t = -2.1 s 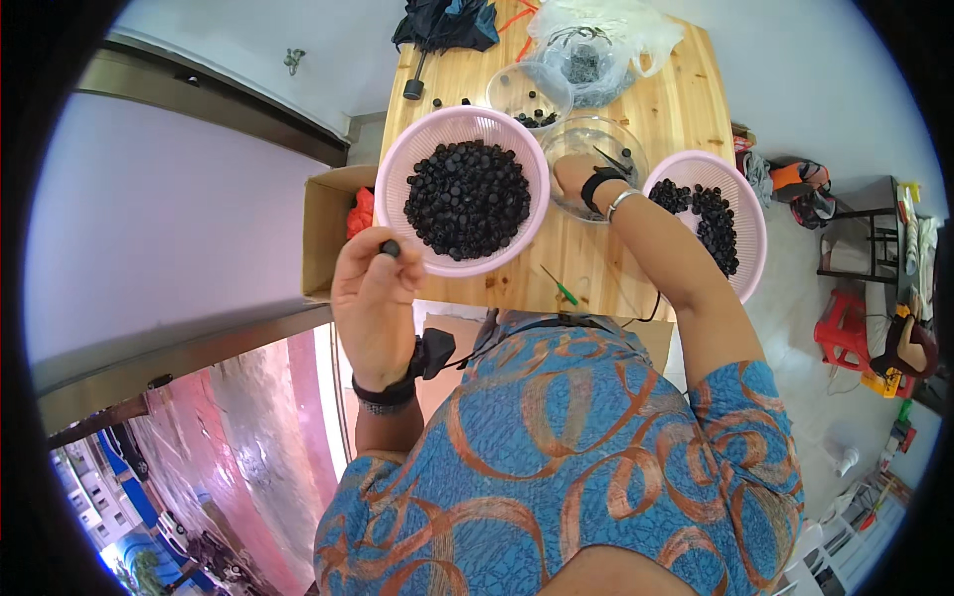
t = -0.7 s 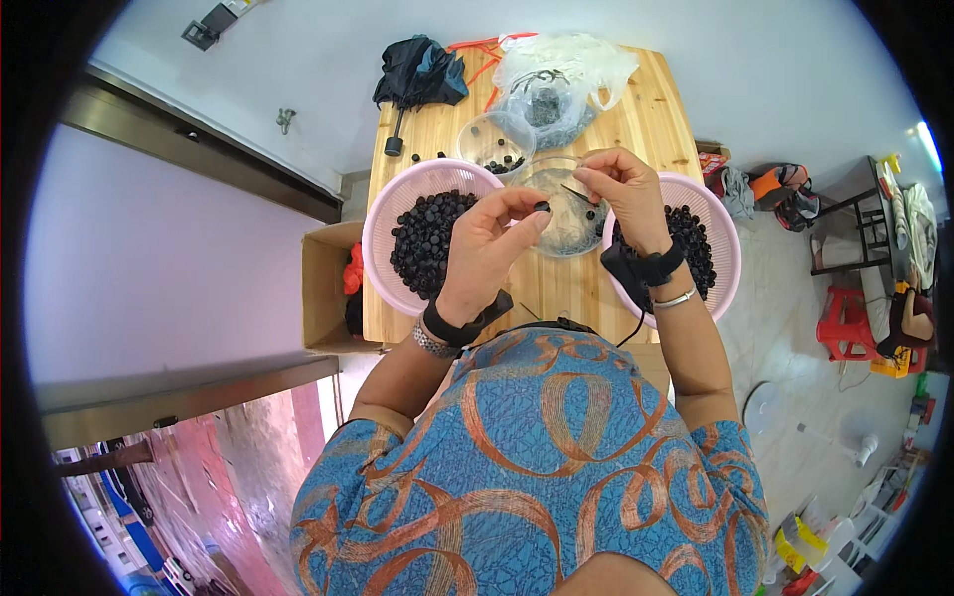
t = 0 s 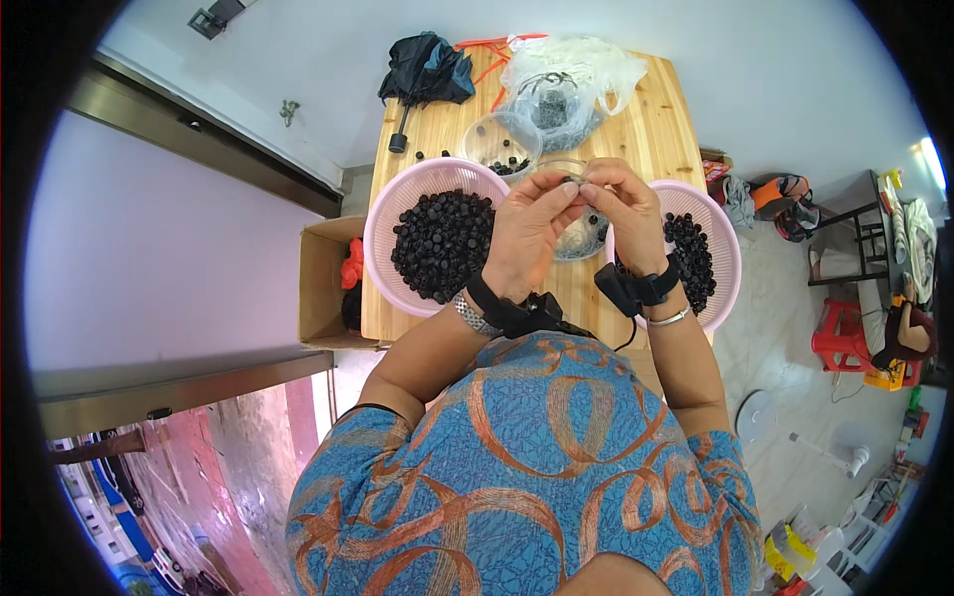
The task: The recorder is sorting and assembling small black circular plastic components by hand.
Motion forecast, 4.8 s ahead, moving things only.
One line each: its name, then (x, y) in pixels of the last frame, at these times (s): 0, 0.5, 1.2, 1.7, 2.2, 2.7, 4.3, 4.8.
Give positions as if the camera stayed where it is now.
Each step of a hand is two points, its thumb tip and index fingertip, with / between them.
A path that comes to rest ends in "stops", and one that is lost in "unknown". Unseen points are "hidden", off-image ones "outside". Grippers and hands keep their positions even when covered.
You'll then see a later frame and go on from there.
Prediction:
small black plastic insert: (568, 180) (564, 186) (579, 197) (592, 212) (653, 265) (704, 308) (729, 316) (733, 314)
left hand: (565, 187)/(566, 176) (567, 191)/(564, 179) (576, 217)/(575, 185) (589, 224)/(592, 203) (642, 275)/(655, 253) (693, 314)/(713, 296) (723, 316)/(740, 308) (727, 315)/(742, 307)
right hand: (586, 193)/(589, 180) (604, 191)/(606, 182) (602, 210)/(602, 198) (611, 226)/(610, 206) (667, 272)/(651, 252) (710, 316)/(700, 299) (727, 328)/(734, 306) (729, 327)/(741, 310)

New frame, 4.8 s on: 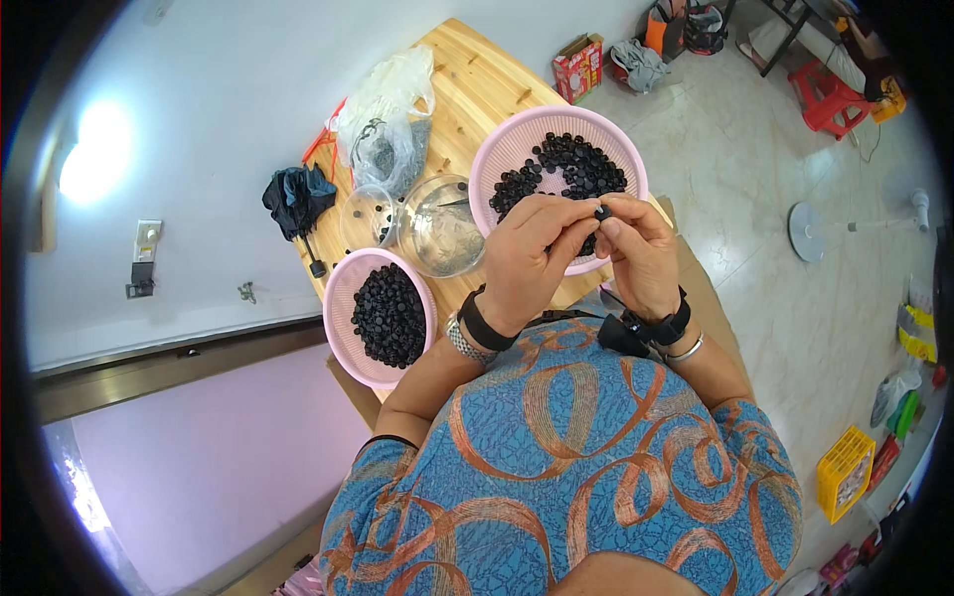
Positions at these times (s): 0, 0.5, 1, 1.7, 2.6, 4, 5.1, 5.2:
small black plastic insert: (602, 213) (678, 193) (677, 200) (575, 215) (444, 266) (438, 247) stops
round black plastic cap: hidden hidden hidden (507, 228) (426, 253) (427, 241) (437, 245) (438, 246)
left hand: (584, 225)/(589, 206) (565, 197)/(568, 189) (563, 208)/(567, 197) (510, 251)/(499, 212) (405, 269)/(425, 235) (413, 257)/(427, 226) (423, 260)/(436, 225) (425, 261)/(435, 225)
right hand: (609, 228)/(608, 201) (680, 205)/(676, 183) (681, 209)/(676, 193) (584, 223)/(572, 204) (453, 275)/(444, 252) (448, 260)/(445, 239) (453, 261)/(452, 241) (454, 262)/(453, 241)

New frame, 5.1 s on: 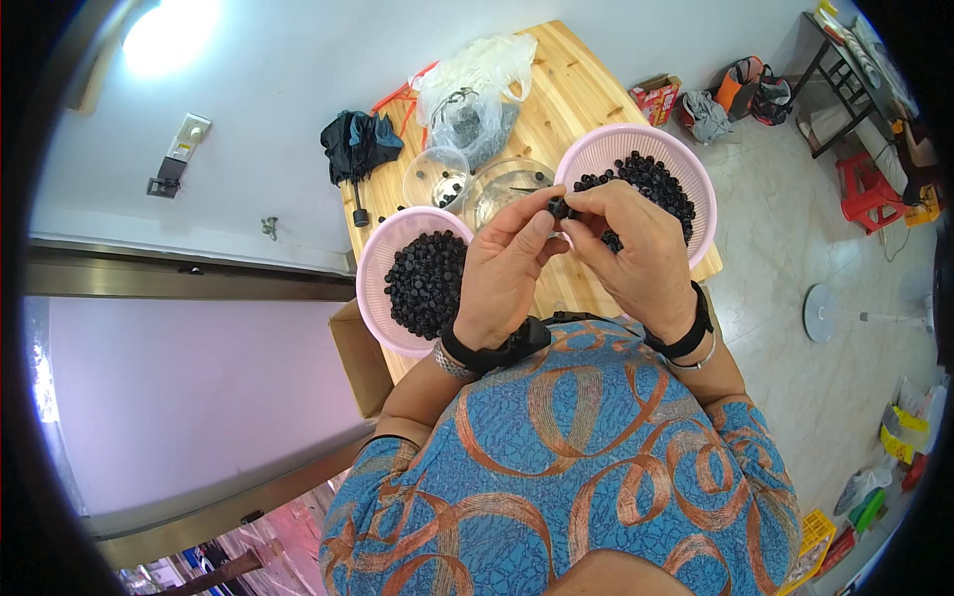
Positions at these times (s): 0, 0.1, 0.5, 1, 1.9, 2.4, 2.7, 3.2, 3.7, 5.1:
small black plastic insert: (571, 212) (572, 213) (570, 217) (565, 222) (569, 245) (455, 237) hidden hidden hidden hidden
round black plastic cap: (558, 207) (558, 208) (559, 212) (560, 222) (568, 247) (455, 237) hidden hidden hidden hidden
left hand: (541, 217)/(559, 189) (543, 218)/(559, 189) (544, 223)/(559, 194) (550, 235)/(562, 206) (547, 248)/(566, 228) (452, 250)/(450, 231) (415, 254)/(416, 235) (456, 188)/(454, 189) (453, 191)/(452, 190) (405, 311)/(407, 288)
right hand: (574, 226)/(584, 205) (576, 226)/(585, 205) (579, 229)/(587, 210) (573, 243)/(581, 217) (569, 267)/(590, 242) (567, 252)/(570, 234) (567, 260)/(570, 248) (566, 264)/(574, 254) (560, 252)/(566, 241) (520, 231)/(514, 228)

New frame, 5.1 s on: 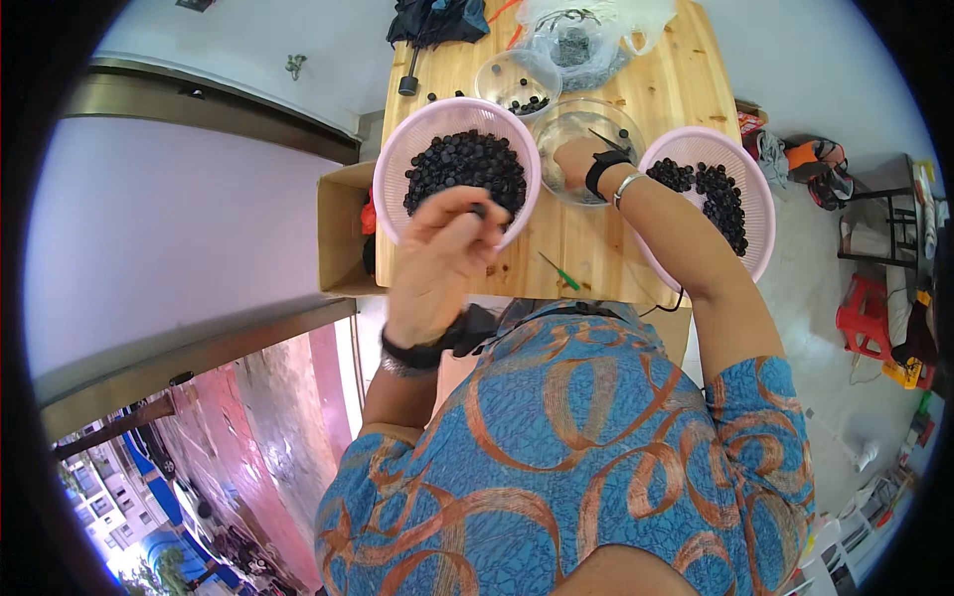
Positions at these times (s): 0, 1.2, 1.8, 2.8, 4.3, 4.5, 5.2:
small black plastic insert: (477, 212) (556, 173) (575, 148) (599, 164) (674, 243) (732, 266) (792, 305)
left hand: (462, 221)/(475, 195) (541, 179)/(555, 161) (571, 157)/(580, 136) (579, 167)/(595, 155) (669, 246)/(674, 196) (688, 249)/(696, 207) (673, 221)/(677, 220)
right hand: (576, 173)/(570, 167) (595, 130)/(591, 137) (613, 150)/(613, 150) (650, 183)/(647, 170) (679, 259)/(683, 232) (728, 280)/(736, 259) (790, 315)/(795, 299)

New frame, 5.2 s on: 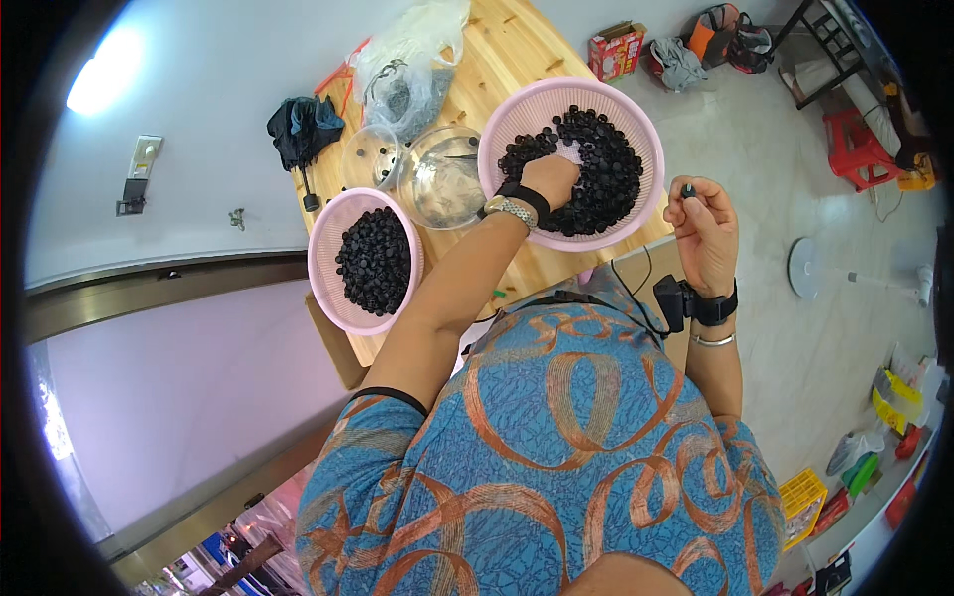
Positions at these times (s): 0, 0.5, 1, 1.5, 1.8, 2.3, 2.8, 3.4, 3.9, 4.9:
small black plastic insert: (687, 191) (657, 178) (583, 180) (569, 198) (573, 222) (564, 247) (555, 226) (522, 211) (485, 192) (449, 205)
round black plastic cap: hidden (584, 167) (518, 191) (494, 214) (502, 232) (512, 248) (506, 237) (483, 218) (418, 176) (422, 192)
left hand: (564, 186)/(569, 182) (581, 184)/(585, 170) (519, 208)/(526, 172) (495, 231)/(505, 196) (498, 248)/(511, 209) (519, 269)/(522, 226) (516, 248)/(517, 224) (489, 228)/(489, 200) (398, 189)/(426, 163) (404, 207)/(416, 176)
right hand: (692, 202)/(688, 182) (663, 188)/(657, 168) (584, 195)/(582, 166) (584, 207)/(567, 182) (599, 225)/(562, 213) (592, 246)/(549, 242) (573, 221)/(545, 200) (530, 217)/(516, 192) (489, 211)/(484, 178) (462, 217)/(451, 188)

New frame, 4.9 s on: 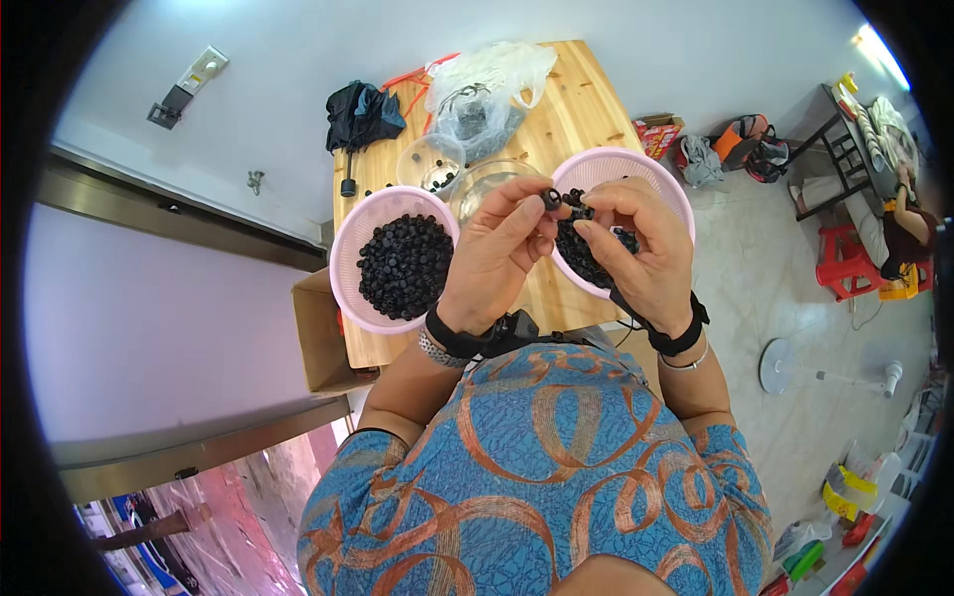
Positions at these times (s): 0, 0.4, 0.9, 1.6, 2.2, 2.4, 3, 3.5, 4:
small black plastic insert: (581, 215) (586, 212) (581, 207) (592, 204) (599, 206) (602, 206) (606, 215) (596, 225) (595, 237)
round black plastic cap: (550, 198) (565, 203) (569, 202) (579, 199) (584, 198) (586, 198) (592, 209) (593, 224) (593, 237)
left hand: (531, 204)/(547, 183) (548, 213)/(569, 188) (554, 212)/(571, 185) (558, 201)/(580, 183) (562, 202)/(584, 179) (565, 204)/(587, 182) (577, 219)/(593, 195) (570, 226)/(592, 210) (581, 238)/(603, 226)
right hand: (586, 229)/(592, 201) (591, 227)/(598, 203) (585, 222)/(595, 201) (593, 219)/(606, 198) (597, 222)/(614, 205) (600, 222)/(618, 207) (611, 231)/(624, 218) (602, 239)/(614, 227) (596, 252)/(633, 240)

